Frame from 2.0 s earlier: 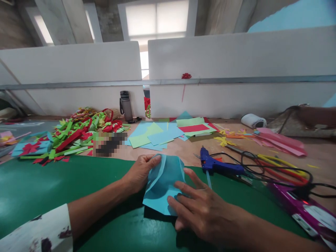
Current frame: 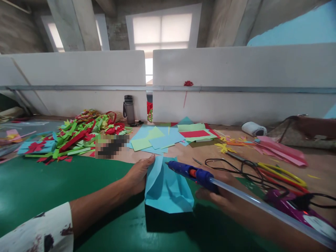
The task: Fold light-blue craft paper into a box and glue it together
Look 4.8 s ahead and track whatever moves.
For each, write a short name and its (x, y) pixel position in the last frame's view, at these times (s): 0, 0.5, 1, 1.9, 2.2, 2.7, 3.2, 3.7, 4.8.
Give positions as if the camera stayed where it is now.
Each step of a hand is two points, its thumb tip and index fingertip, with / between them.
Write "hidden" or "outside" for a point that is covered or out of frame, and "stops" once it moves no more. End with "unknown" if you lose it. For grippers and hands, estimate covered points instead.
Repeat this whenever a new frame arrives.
light-blue folded paper box: (168, 187) (171, 193) (170, 194) (170, 195) (170, 194) (173, 195) (176, 199) (174, 200) (173, 204)
blue hot glue gun: (194, 174) (193, 177) (193, 177) (193, 177) (200, 167) (199, 156) (200, 156) (201, 158) hidden
left hand: (157, 157)/(165, 162) (159, 159)/(169, 165) (159, 158)/(168, 166) (159, 159)/(167, 167) (161, 158)/(166, 167) (166, 163)/(165, 158) (171, 174)/(170, 170) (169, 173)/(169, 166) (168, 177)/(169, 177)
right hand: (203, 188)/(195, 187) (198, 194)/(200, 193) unknown

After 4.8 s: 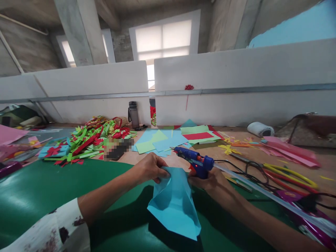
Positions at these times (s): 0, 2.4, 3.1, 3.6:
blue hot glue gun: hidden (195, 163) (196, 160) (197, 157)
left hand: (170, 176)/(171, 177) (171, 177)/(171, 173) (172, 161)/(168, 166) (173, 170)/(182, 166)

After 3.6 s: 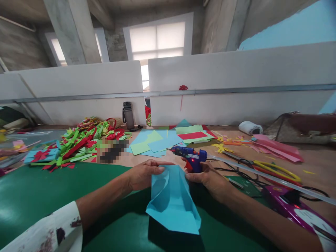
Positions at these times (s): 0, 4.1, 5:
light-blue folded paper box: (173, 200) (167, 187) (166, 182)
left hand: (167, 171)/(176, 166) (161, 163)/(166, 166) (158, 160)/(161, 164)

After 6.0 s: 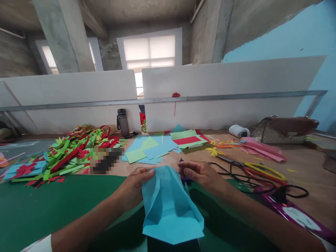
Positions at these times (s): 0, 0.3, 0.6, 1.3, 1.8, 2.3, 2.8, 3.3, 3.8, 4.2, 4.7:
light-blue folded paper box: (171, 206) (176, 211) (178, 207) (180, 210) (184, 217) (183, 220) (182, 218) (178, 218) (174, 219) (180, 223) (179, 218)
left hand: (158, 172)/(164, 175) (163, 175)/(168, 180) (163, 173)/(165, 176) (164, 174)/(166, 175) (168, 178)/(171, 180) (174, 181)/(175, 181) (176, 180)/(173, 186) (176, 182)/(174, 188) (180, 188)/(171, 188) (181, 186)/(174, 189) (181, 186)/(175, 185)
right hand: (181, 170)/(176, 169) (178, 184)/(178, 188) (183, 173)/(181, 186) (178, 178)/(182, 187) (177, 176)/(181, 184) (176, 176)/(180, 184) (177, 177)/(181, 186) (176, 194)/(179, 192) (176, 195)/(182, 196) (179, 188)/(187, 196) (178, 189)/(191, 194)

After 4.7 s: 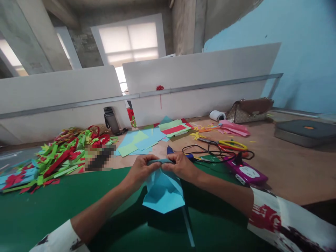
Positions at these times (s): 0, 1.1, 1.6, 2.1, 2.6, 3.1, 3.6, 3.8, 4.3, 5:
light-blue folded paper box: (164, 189) (162, 191) (160, 195) (160, 194) (160, 179) (163, 171) (154, 156) (149, 156) (157, 161) (157, 164)
left hand: (164, 166)/(161, 167) (165, 167)/(162, 171) (162, 167)/(161, 172) (161, 167)/(160, 173) (153, 164)/(158, 169) (153, 164)/(156, 174) (143, 155)/(148, 156) (145, 157)/(151, 158) (153, 162)/(156, 168) (154, 165)/(153, 176)
right hand: (162, 169)/(172, 170) (165, 176)/(170, 176) (160, 172)/(167, 176) (162, 168)/(170, 175) (164, 162)/(168, 167) (163, 159)/(163, 161) (177, 149)/(173, 139) (163, 172)/(159, 161) (160, 178)/(158, 180) (160, 182)/(154, 186)

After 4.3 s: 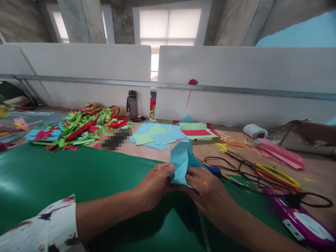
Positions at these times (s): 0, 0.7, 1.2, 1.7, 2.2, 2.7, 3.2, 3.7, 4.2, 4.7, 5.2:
light-blue folded paper box: (183, 164) (182, 168) (182, 170) (178, 171) (170, 173) (165, 173) stops
left hand: (179, 164)/(180, 172) (179, 168)/(174, 179) (179, 174)/(175, 185) (172, 180)/(167, 186) (158, 186)/(151, 189) (151, 185)/(148, 189) (150, 184)/(147, 186) (150, 185)/(146, 185) (149, 186)/(145, 186) (153, 183)/(149, 190) (152, 184)/(157, 192)
right hand: (182, 185)/(178, 186) (182, 191)/(173, 192) (178, 193)/(177, 197) (178, 192)/(179, 200) (169, 200)/(172, 203) (161, 200)/(165, 203) (160, 196)/(163, 200) (157, 190)/(162, 199) (160, 187)/(163, 195) (161, 184)/(164, 191) (162, 183)/(165, 191)

